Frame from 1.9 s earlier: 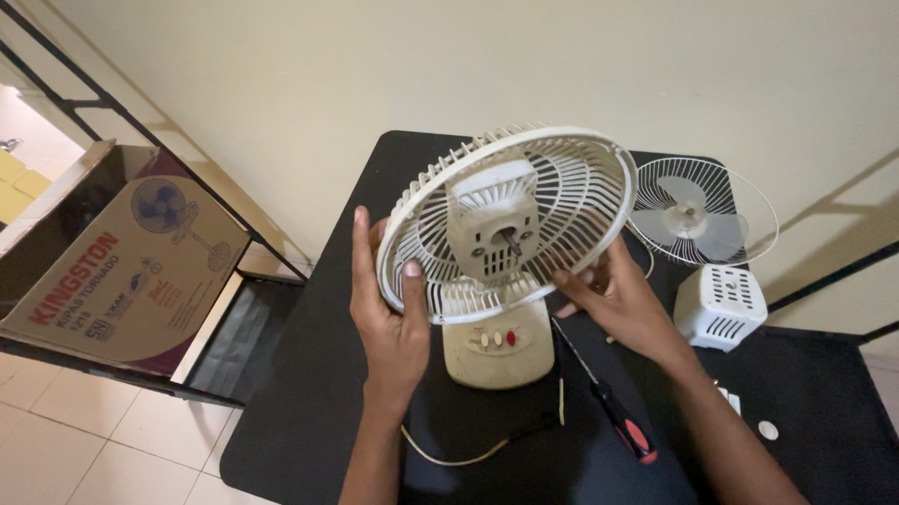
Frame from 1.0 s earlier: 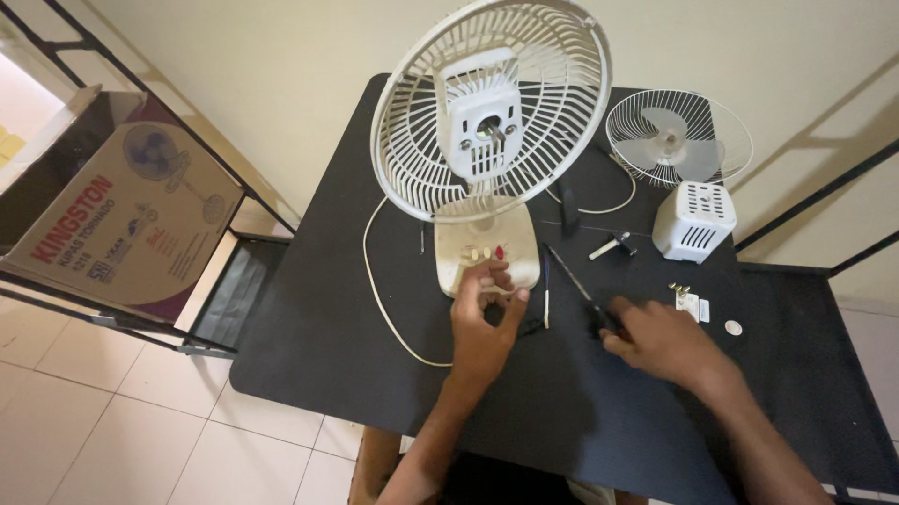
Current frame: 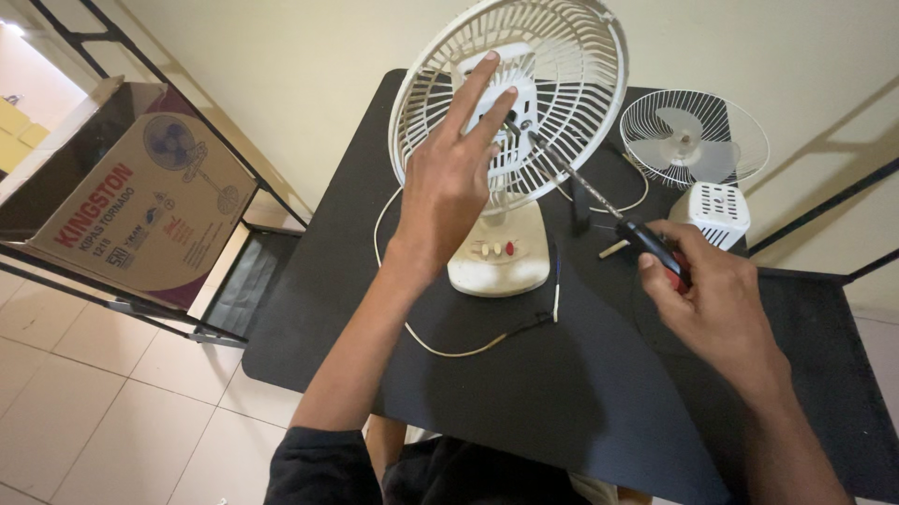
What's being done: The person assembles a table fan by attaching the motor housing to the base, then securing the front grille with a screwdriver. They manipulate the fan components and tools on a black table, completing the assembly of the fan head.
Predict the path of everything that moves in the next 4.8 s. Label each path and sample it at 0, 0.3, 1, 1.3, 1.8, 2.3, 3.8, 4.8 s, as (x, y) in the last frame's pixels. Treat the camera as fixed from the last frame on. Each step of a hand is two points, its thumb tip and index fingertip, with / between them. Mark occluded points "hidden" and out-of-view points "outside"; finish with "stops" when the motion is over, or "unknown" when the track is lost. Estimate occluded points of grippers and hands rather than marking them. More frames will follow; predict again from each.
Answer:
white table fan with rear grille: (506, 137) (505, 136) (506, 135) (504, 133) (506, 133) (507, 135) (515, 128) (515, 120)
screwdriver with black and red handle: (622, 222) (623, 217) (614, 218) (607, 220) (601, 221) (607, 207) (631, 190) (632, 181)
left hand: (488, 139)/(515, 88) (482, 139)/(510, 92) (477, 136)/(508, 90) (477, 135)/(510, 84) (481, 137)/(512, 87) (488, 140)/(514, 89) (500, 138)/(512, 73) (487, 162)/(496, 128)
right hand: (646, 258)/(652, 231) (649, 256)/(655, 229) (638, 261)/(649, 231) (618, 271)/(638, 236) (616, 272)/(633, 237) (615, 256)/(649, 218) (622, 234)/(665, 200) (643, 222)/(668, 196)

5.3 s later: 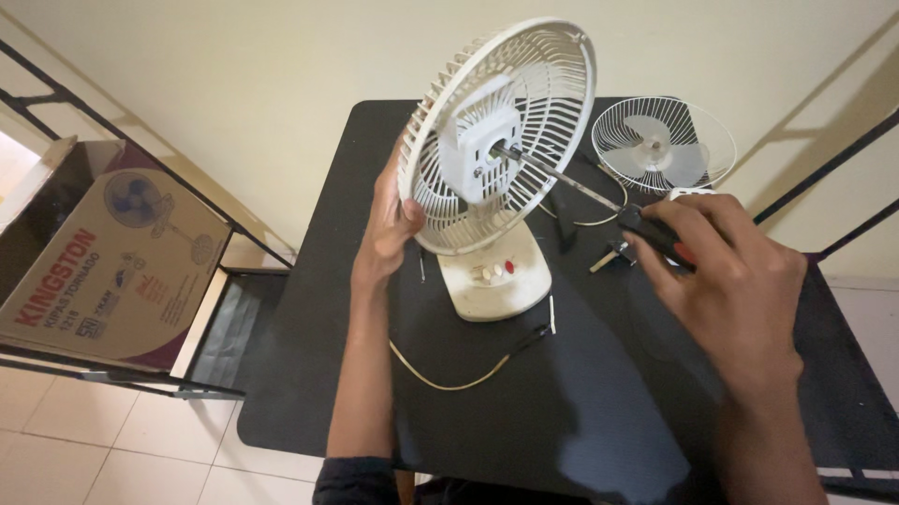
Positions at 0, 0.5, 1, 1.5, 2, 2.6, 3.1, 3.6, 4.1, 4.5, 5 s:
screwdriver with black and red handle: (618, 212) (616, 210) (616, 203) (621, 203) (623, 199) (623, 187) (621, 187) (625, 184) stops
left hand: (413, 201)/(423, 116) (450, 206)/(439, 125) (458, 215)/(440, 126) (463, 218)/(438, 124) (468, 216)/(442, 120) stops
right hand: (633, 238)/(654, 210) (627, 238)/(654, 213) (631, 238)/(658, 212) (631, 232)/(652, 202) (631, 232)/(660, 203) (631, 221)/(659, 199) (625, 214)/(653, 187) (637, 213)/(661, 185) (638, 217)/(669, 184) (637, 210)/(667, 185) (636, 203)/(661, 175)

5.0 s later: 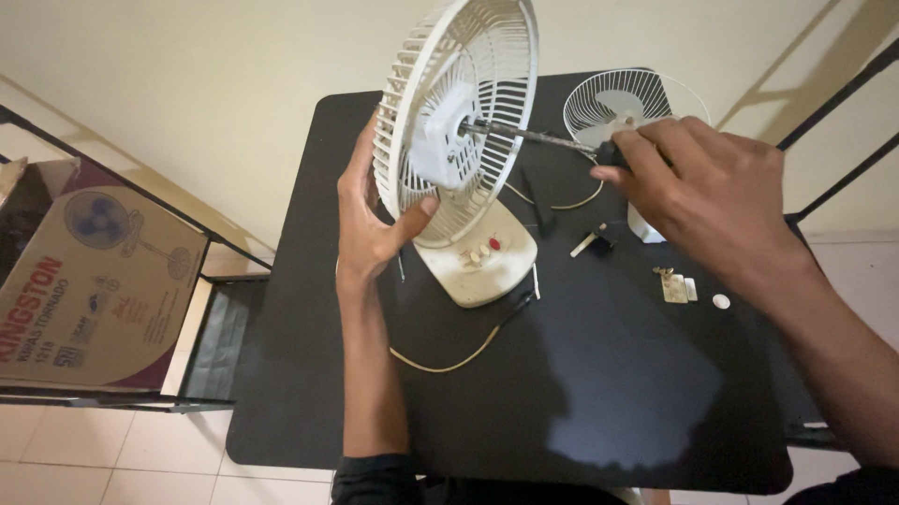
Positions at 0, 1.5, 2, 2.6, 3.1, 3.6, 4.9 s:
screwdriver with black and red handle: (593, 151) (591, 144) (590, 148) (594, 142) (592, 145) (588, 168) (579, 185)
right hand: (608, 176)/(631, 145) (606, 167)/(613, 138) (611, 172)/(613, 144) (607, 170)/(624, 131) (603, 169)/(619, 134) (598, 198)/(608, 165) (598, 190)/(594, 190)

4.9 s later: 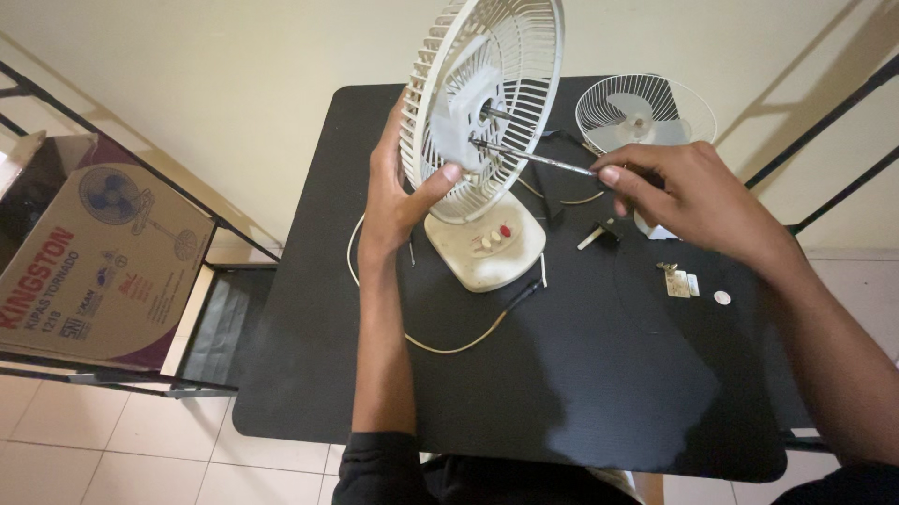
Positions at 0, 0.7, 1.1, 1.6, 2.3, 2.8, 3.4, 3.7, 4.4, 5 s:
screwdriver with black and red handle: (591, 174) (592, 190) (588, 185) (582, 192) (586, 194) (586, 178) (592, 179) (590, 174) (587, 180) (589, 168)
right hand: (610, 178)/(605, 180) (601, 202)/(584, 196) (595, 198)/(579, 195) (586, 220)/(580, 188) (597, 211)/(604, 179) (590, 207)/(612, 169) (601, 215)/(621, 164) (608, 211)/(624, 170) (623, 204)/(617, 166) (605, 202)/(629, 164)

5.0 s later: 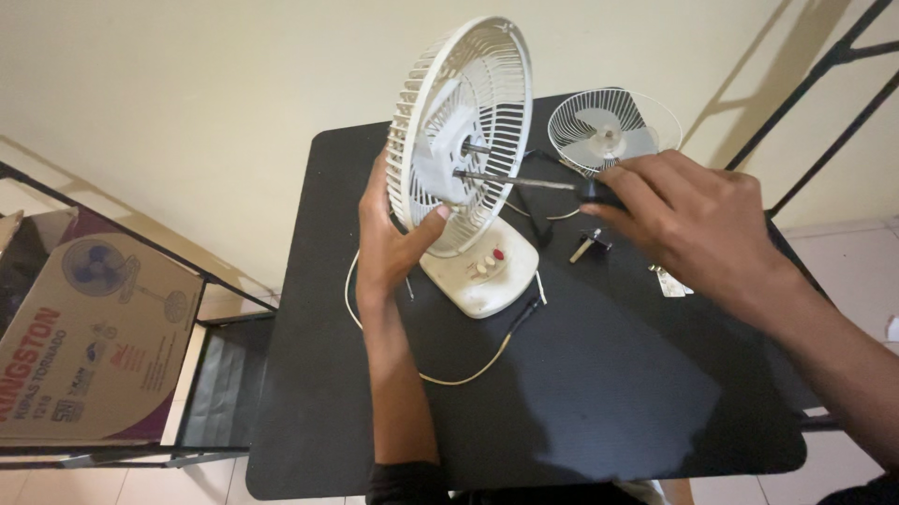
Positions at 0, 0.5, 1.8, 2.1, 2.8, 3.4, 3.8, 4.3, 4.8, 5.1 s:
right hand: (597, 219)/(614, 180) (604, 224)/(616, 183) (597, 215)/(607, 180) (598, 228)/(607, 188) (589, 231)/(609, 182) (596, 226)/(607, 189) (593, 227)/(604, 186) (594, 223)/(598, 185) (579, 224)/(598, 186) (580, 230)/(601, 193)

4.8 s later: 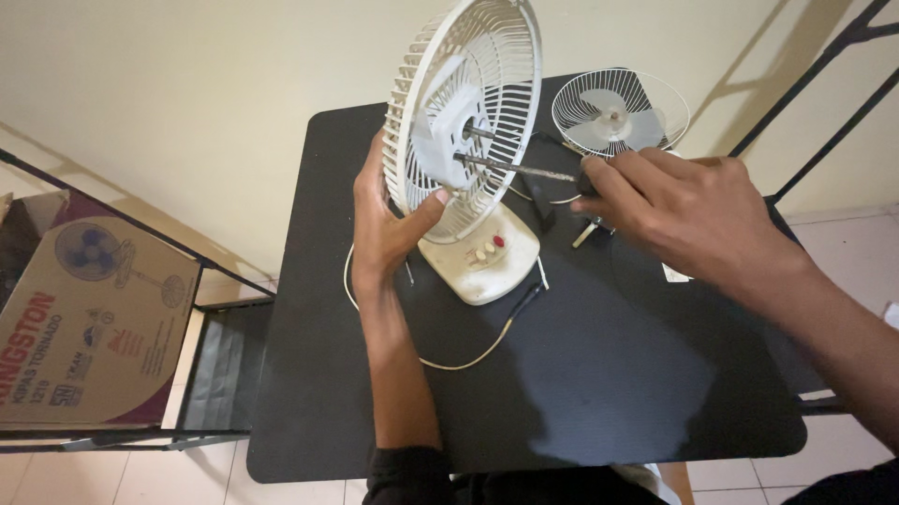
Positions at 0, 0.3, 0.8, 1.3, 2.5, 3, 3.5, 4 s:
white table fan with rear grille: (461, 143) (460, 146) (457, 146) (456, 146) (489, 122) (504, 118) stops
screwdriver with black and red handle: (577, 180) (576, 183) (565, 186) (565, 189) (639, 149) (622, 138) (621, 131) (612, 132)
left hand: (446, 192)/(417, 116) (445, 194)/(418, 116) (435, 197)/(414, 115) (436, 197)/(414, 114) (459, 168)/(374, 102) (532, 158)/(537, 160) (503, 130)/(538, 136) (521, 151)/(511, 139)
right hand: (586, 208)/(606, 169) (586, 215)/(608, 176) (621, 214)/(583, 170) (577, 223)/(579, 187) (646, 178)/(654, 146) (644, 167)/(644, 138) (635, 163)/(630, 125) (628, 160)/(622, 126)

